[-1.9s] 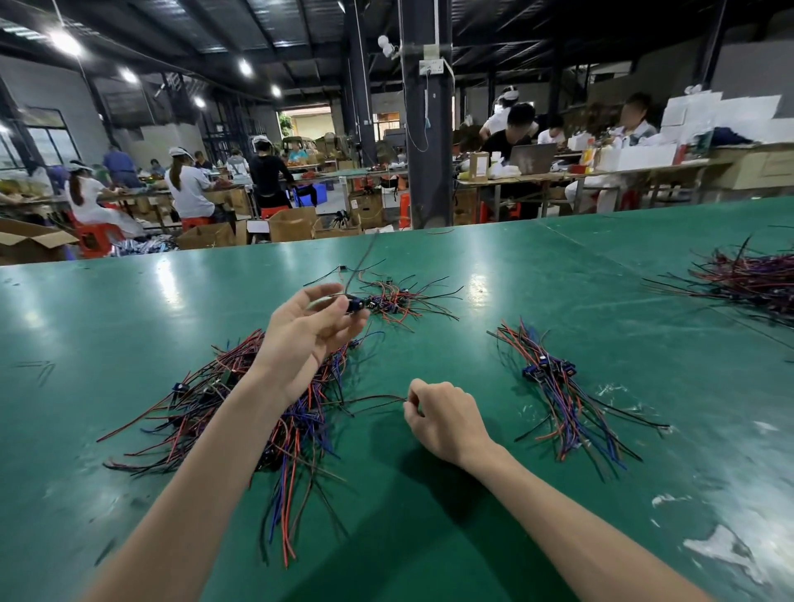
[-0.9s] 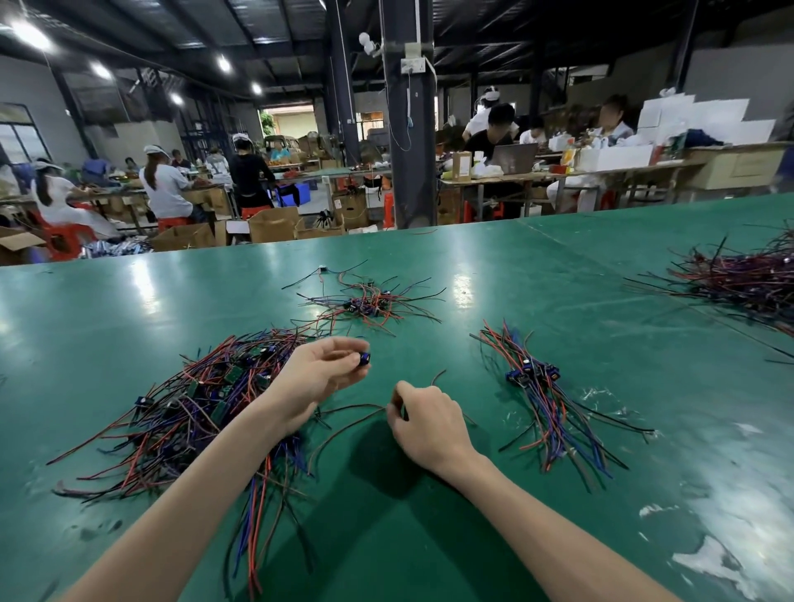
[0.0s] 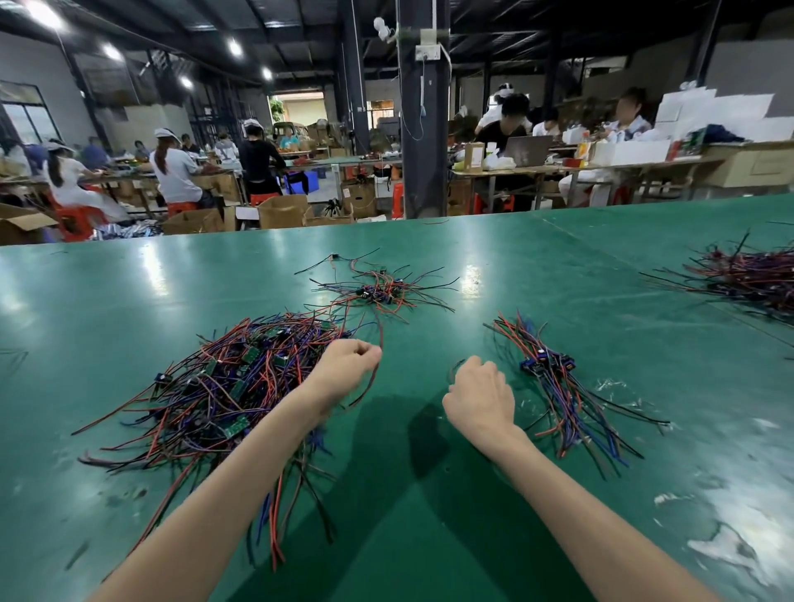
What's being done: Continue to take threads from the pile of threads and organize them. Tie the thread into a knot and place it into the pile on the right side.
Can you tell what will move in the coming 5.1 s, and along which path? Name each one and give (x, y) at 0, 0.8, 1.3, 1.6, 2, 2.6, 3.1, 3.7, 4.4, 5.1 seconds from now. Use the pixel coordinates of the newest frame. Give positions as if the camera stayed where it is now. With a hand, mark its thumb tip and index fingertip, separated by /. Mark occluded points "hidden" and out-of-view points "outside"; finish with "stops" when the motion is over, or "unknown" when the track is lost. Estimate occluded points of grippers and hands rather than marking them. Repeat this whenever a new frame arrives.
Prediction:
small circuit module with wire leads: (373, 357) (406, 372) (376, 311) stops
small circuit module with red and black wires: hidden hidden hidden hidden hidden hidden (262, 337) (260, 327) (414, 359) (396, 360)
left hand: (378, 348)/(378, 365) (397, 360)/(400, 363) (398, 257)/(348, 271) (323, 287)/(330, 291) (249, 323)/(271, 321) (250, 356)/(262, 343) (270, 339)/(260, 329) (267, 334)/(253, 327) (415, 363)/(412, 345) (389, 361)/(380, 354)
right hand: (457, 386)/(471, 372) (400, 375)/(403, 391) (458, 347)/(440, 380) (452, 348)/(435, 383) (450, 351)/(434, 386) (450, 351)/(435, 386) (449, 352)/(434, 386) (449, 350)/(433, 385) (425, 347)/(420, 367) (427, 358)/(425, 359)

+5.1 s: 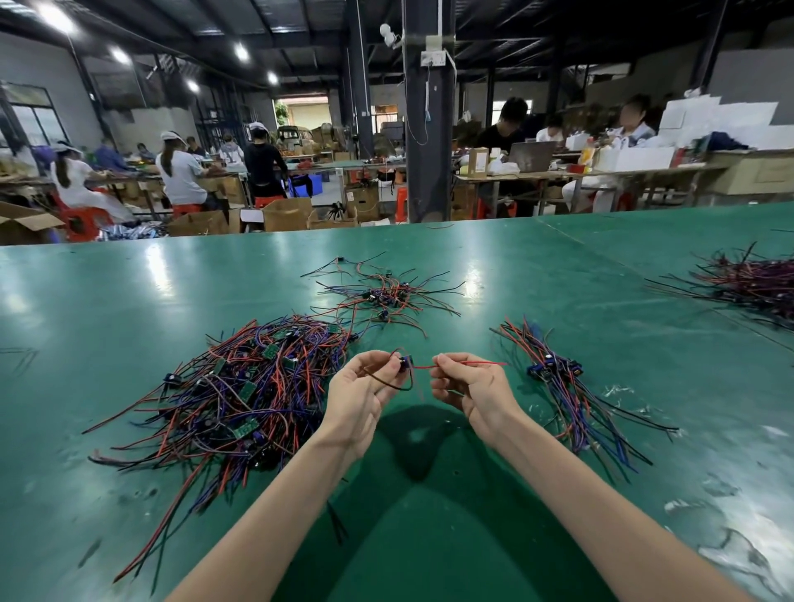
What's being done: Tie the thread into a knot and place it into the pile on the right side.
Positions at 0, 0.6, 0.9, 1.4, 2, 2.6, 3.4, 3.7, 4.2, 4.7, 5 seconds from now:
green circuit module with red and black wires: hidden hidden hidden hidden hidden (321, 290) (404, 322) (378, 248) hidden hidden hidden
circuit module with red, black and blue wires: hidden hidden hidden hidden hidden hidden hidden hidden hidden (310, 278) (361, 274)
left hand: (398, 365)/(390, 357) (398, 363)/(392, 364) (408, 351)/(400, 349) (328, 292)/(339, 283) (279, 345)/(273, 341) (306, 232)/(318, 234) (359, 266)/(369, 266) (363, 231)/(366, 232) (298, 346)/(295, 341) (309, 284)/(297, 280) (357, 279)/(364, 285)
right hand: (435, 362)/(433, 362) (418, 372)/(420, 372) (433, 360)/(438, 362) (436, 359)/(432, 366) (437, 365)/(431, 372) (435, 367)/(432, 369) (441, 336)/(412, 340) (458, 354)/(445, 355) (445, 360)/(435, 365) stops

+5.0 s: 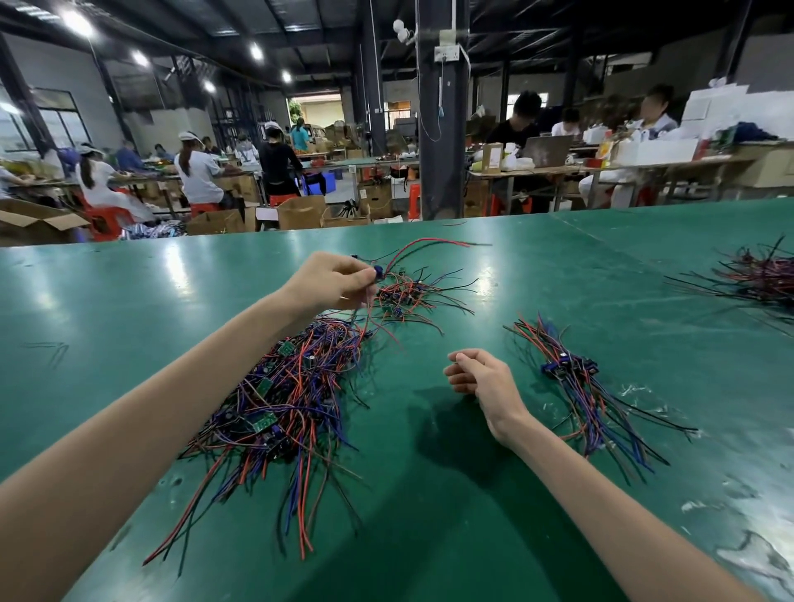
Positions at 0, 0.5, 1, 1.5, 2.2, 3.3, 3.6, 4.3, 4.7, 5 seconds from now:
circuit module with red, black and blue wires: (376, 272) (443, 371) (444, 384) (431, 395) (425, 413) (423, 414) (424, 417) (425, 424) (428, 419) (437, 414)
left hand: (371, 277)/(379, 283) (445, 385)/(438, 372) (431, 376)/(429, 383) (429, 374)/(434, 380) (432, 377)/(434, 369) (429, 373)/(428, 374) (431, 378)/(427, 379) (409, 358)/(406, 362) (391, 338)/(388, 344) (383, 335)/(385, 344)
right hand: (458, 359)/(447, 362) (445, 349)/(430, 360) (434, 368)/(429, 375) (425, 397)/(413, 396) (419, 403)/(414, 405) (417, 401)/(420, 402) (420, 403)/(427, 410) (418, 413)/(427, 415) (419, 407)/(428, 410) (426, 399)/(435, 406)

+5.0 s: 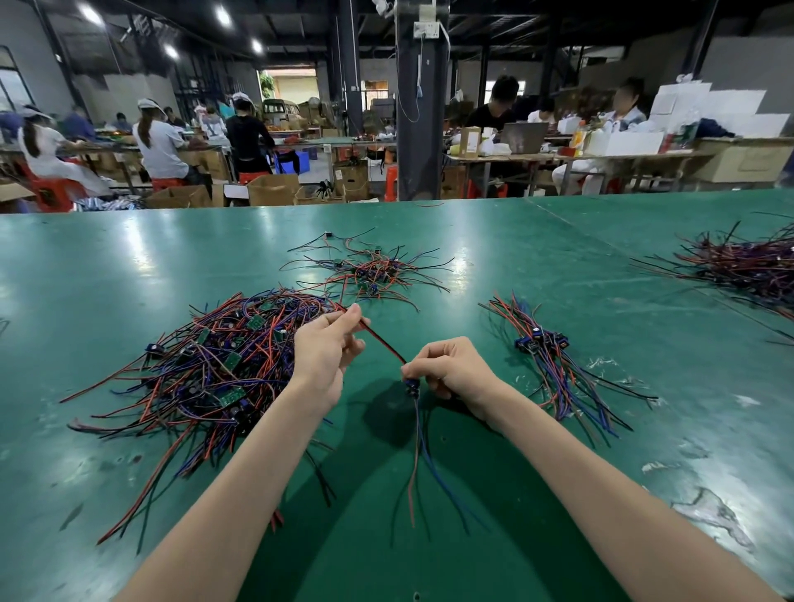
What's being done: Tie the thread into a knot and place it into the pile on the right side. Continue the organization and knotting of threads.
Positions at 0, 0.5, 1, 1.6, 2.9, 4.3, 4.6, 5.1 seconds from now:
circuit module with red, black and blue wires: (412, 386) (402, 399) (403, 398) (404, 402) (411, 358) (379, 341) stops
left hand: (357, 308)/(360, 317) (341, 303)/(340, 308) (331, 302)/(340, 311) (331, 294)/(334, 307) (414, 359)/(414, 357) (394, 352)/(384, 343) stops
right hand: (401, 372)/(411, 378) (389, 388)/(396, 392) (392, 388)/(401, 391) (390, 386)/(392, 395) (403, 342)/(403, 345) (394, 373)/(391, 381) (394, 382)/(397, 389) (420, 423)/(419, 430)

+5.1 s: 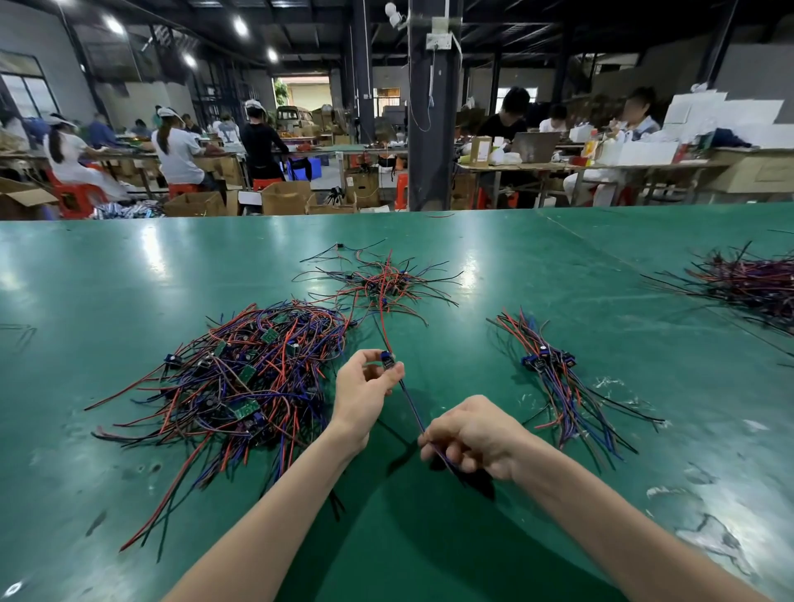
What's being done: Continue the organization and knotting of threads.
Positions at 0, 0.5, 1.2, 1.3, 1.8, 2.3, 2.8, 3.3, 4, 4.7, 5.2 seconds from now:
circuit module with red, black and blue wires: (387, 359) (386, 358) (383, 354) (383, 354) (388, 357) (393, 361) (383, 356) (379, 355) (383, 356) (403, 358) (536, 364)
left hand: (401, 366)/(392, 359) (400, 365)/(390, 358) (398, 363)/(387, 358) (398, 362)/(389, 357) (402, 366)/(392, 359) (408, 370)/(398, 362) (398, 364)/(390, 358) (396, 363)/(387, 358) (400, 361)/(396, 362) (418, 368)/(415, 368) (410, 354)/(424, 365)
right hand: (427, 440)/(427, 447) (443, 472)/(434, 474) (400, 384)/(406, 391) (395, 383)/(402, 388) (401, 424)/(406, 429) (412, 446)/(426, 437) (411, 452)/(405, 452) (407, 443)/(409, 457) (424, 445)/(420, 456) (408, 390)/(417, 401) (536, 373)/(543, 373)

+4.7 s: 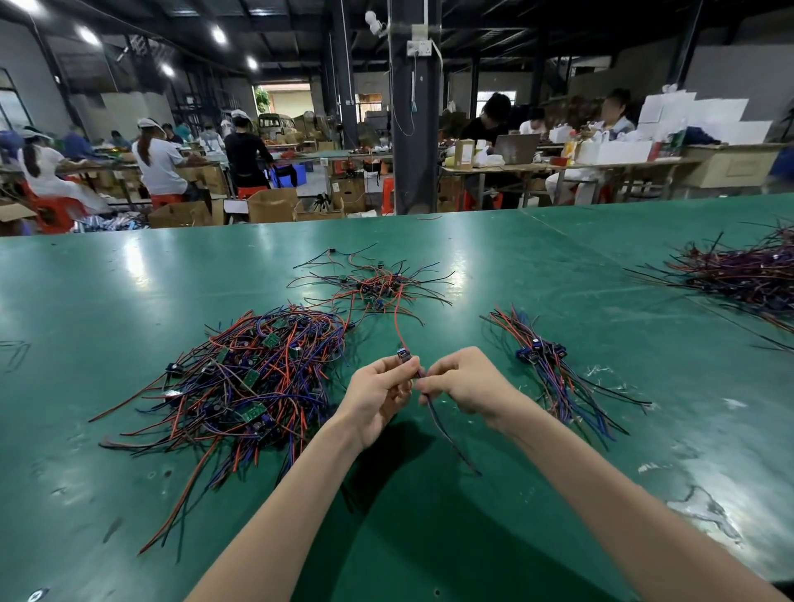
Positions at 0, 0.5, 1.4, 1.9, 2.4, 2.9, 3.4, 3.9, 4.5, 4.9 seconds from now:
circuit module with red, black and blue wires: (404, 355) (530, 357) hidden hidden hidden hidden hidden hidden hidden hidden
circuit module with red, black and blue wires: hidden hidden hidden hidden (376, 316) (433, 358) (410, 389) (407, 397) (426, 382) (424, 394)
left hand: (419, 364)/(416, 365) (411, 352)/(424, 361) (348, 308)/(359, 298) (272, 337)/(263, 341) (367, 322)/(363, 309) (419, 369)/(428, 362) (414, 375)/(421, 378) (413, 384)/(416, 380) (420, 351)/(421, 355) (418, 362)/(426, 359)
right hand: (411, 386)/(420, 396) (530, 365)/(537, 365) (452, 363)/(452, 363) (456, 370)/(443, 356) (408, 365)/(407, 367) (426, 347)/(424, 363) (406, 389)/(409, 405) (396, 396)/(406, 411) (422, 370)/(420, 381) (413, 375)/(421, 387)

